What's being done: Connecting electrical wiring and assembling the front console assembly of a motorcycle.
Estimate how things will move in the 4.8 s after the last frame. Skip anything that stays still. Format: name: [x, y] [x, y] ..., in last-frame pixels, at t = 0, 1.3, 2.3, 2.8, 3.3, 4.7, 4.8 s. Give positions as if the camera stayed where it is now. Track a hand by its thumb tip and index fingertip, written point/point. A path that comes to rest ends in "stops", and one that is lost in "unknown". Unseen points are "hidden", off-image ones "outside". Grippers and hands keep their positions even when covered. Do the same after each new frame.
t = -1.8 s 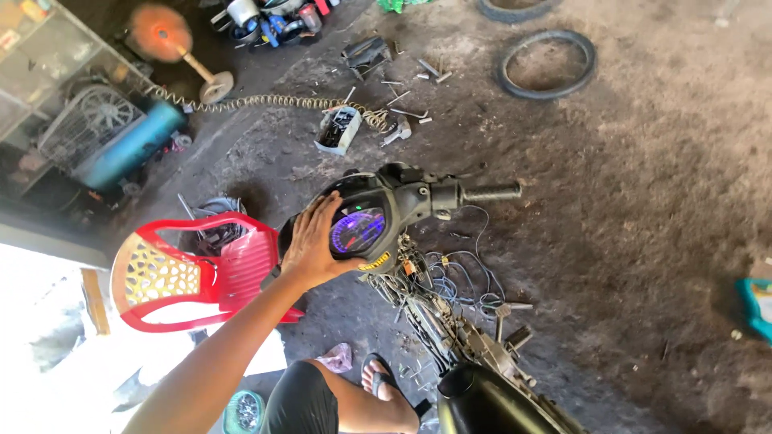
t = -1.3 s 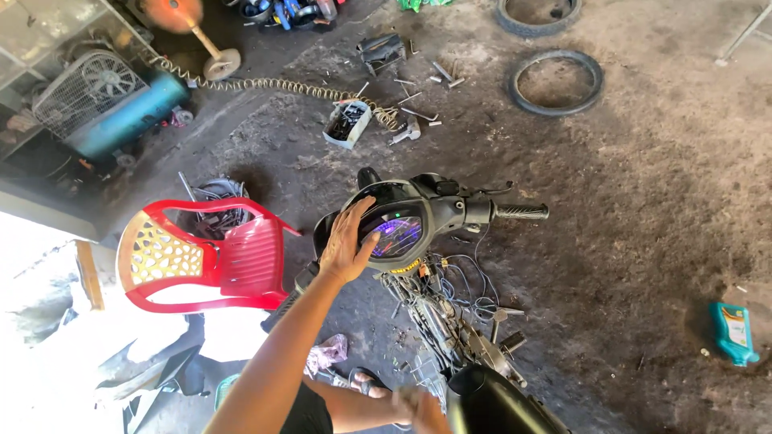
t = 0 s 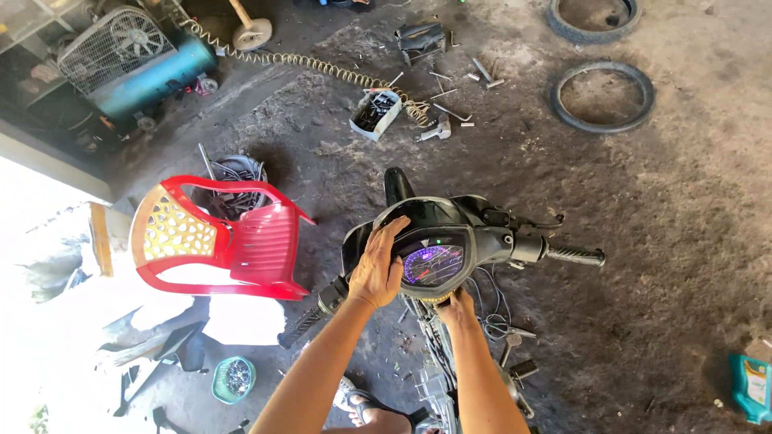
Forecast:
left hand: [397, 261]/[402, 220] [398, 250]/[398, 212] [327, 311]/[314, 301] unknown
right hand: [456, 274]/[445, 271] [497, 424]/[510, 399] unknown

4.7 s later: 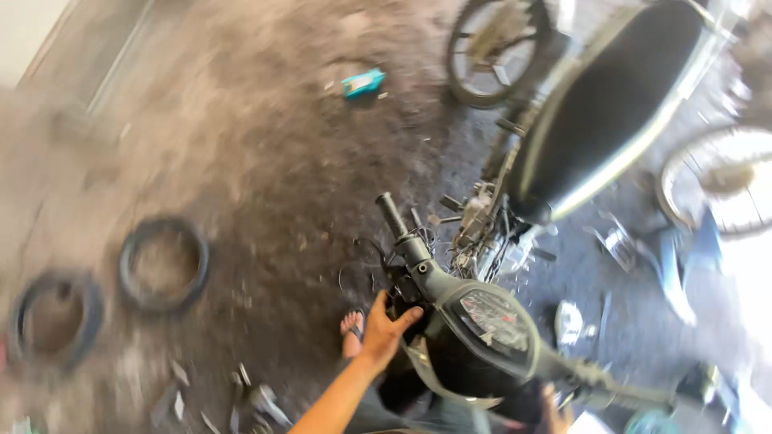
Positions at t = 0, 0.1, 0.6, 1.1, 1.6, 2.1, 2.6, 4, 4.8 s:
black front headlight cowl: [449, 371] [455, 360] [448, 335] [434, 346] [433, 353] [454, 361] [453, 363] [458, 345] [455, 340]
left hand: [420, 309]/[406, 292] [420, 301]/[405, 284] [397, 277]/[393, 262] [388, 269]/[375, 257] [386, 272]/[375, 260] [408, 276]/[393, 263] [407, 276]/[394, 264] [416, 269]/[400, 247] [414, 271]/[392, 244]
right hand: [549, 385]/[546, 376] [551, 366]/[547, 360] [513, 367]/[528, 345] [519, 341]/[503, 329] [463, 315]/[461, 297] [498, 333]/[507, 303] [487, 324]/[488, 314] [507, 367]/[505, 366] [512, 344]/[504, 332]

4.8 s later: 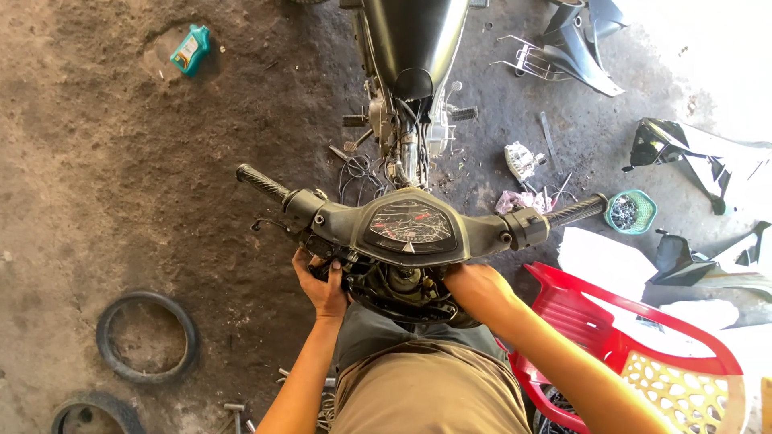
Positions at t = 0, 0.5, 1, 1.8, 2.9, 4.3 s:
right hand: [458, 280]/[448, 272] [453, 293]/[444, 274] [449, 297]/[440, 287] [437, 283]/[442, 268] [441, 280]/[443, 271] [456, 285]/[445, 274]

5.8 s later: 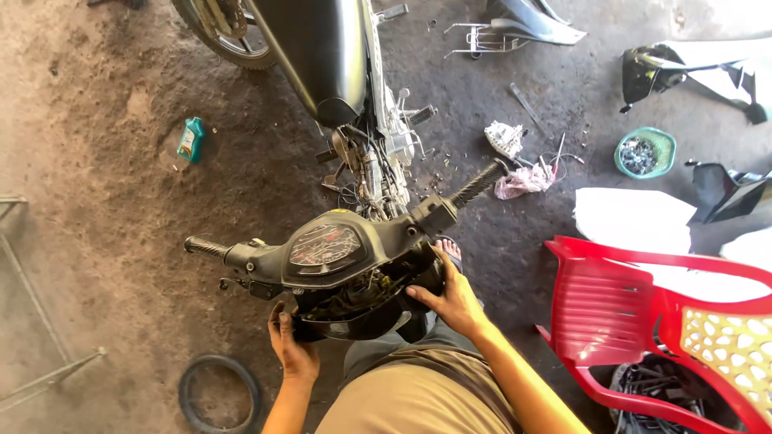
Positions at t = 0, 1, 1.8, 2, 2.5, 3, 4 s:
black front headlight cowl: [359, 318] [380, 311] [368, 310] [367, 313] [373, 311] [375, 313] [372, 340]
left hand: [281, 315]/[281, 301] [308, 295]/[304, 283] [300, 297]/[286, 280] [292, 300]/[281, 280] [309, 306]/[298, 288] [323, 320]/[308, 298] [318, 339]/[316, 315]
right hand: [412, 291]/[433, 245] [440, 272]/[454, 249] [429, 270]/[441, 244] [424, 274]/[440, 245] [424, 273]/[436, 247] [424, 273]/[435, 251] [311, 302]/[307, 263]

